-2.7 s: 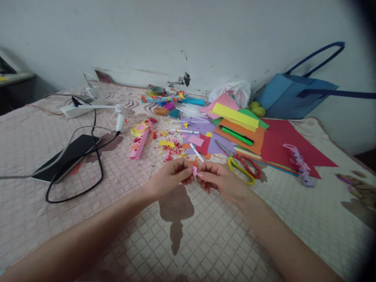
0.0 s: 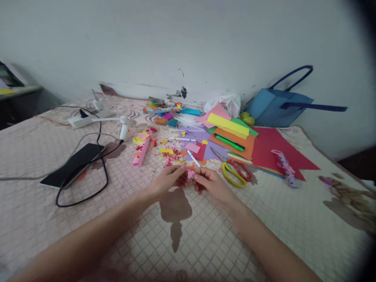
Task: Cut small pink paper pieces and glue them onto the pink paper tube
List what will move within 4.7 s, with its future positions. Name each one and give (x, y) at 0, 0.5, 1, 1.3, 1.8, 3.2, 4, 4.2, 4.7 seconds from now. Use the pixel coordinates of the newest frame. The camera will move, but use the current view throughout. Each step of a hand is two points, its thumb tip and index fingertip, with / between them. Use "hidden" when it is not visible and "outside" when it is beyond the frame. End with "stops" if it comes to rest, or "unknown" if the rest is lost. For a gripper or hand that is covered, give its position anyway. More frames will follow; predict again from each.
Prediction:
small pink paper cutout: (190, 175) (191, 176) (192, 176) (192, 178) (193, 179) (193, 177) (183, 164) (184, 165) (191, 173)
left hand: (189, 167)/(189, 178) (194, 175)/(189, 180) (194, 174)/(189, 180) (194, 176)/(190, 182) (192, 180)/(196, 173) (193, 177)/(190, 182) (184, 166)/(180, 169) (185, 166)/(180, 169) (191, 173)/(188, 176)
right hand: (192, 175)/(194, 181) (194, 175)/(195, 181) (194, 176)/(195, 183) (193, 179)/(194, 184) (195, 182)/(197, 185) (195, 178)/(196, 183) stops

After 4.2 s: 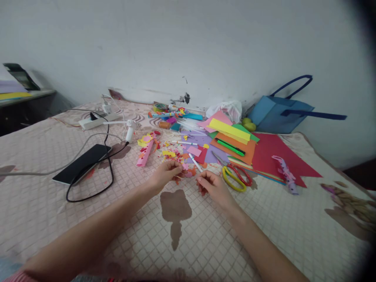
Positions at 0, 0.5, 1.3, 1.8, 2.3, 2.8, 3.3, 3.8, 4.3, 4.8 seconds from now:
small pink paper cutout: (186, 167) (192, 175) (185, 168) (181, 163) (183, 165) (188, 171) stops
left hand: (186, 168)/(182, 171) (192, 174)/(189, 178) (186, 169)/(182, 171) (182, 164)/(179, 167) (185, 166)/(181, 170) (189, 171)/(186, 176) (188, 170)/(185, 174) (188, 168)/(186, 175) (188, 170)/(185, 174) (189, 172)/(184, 176)
right hand: (197, 177)/(199, 182) (196, 178)/(196, 180) (190, 150)/(190, 151) (186, 148)/(186, 147) (191, 158)/(191, 157) (190, 170)/(188, 168) (193, 164)/(193, 166) (190, 170)/(192, 173) stops

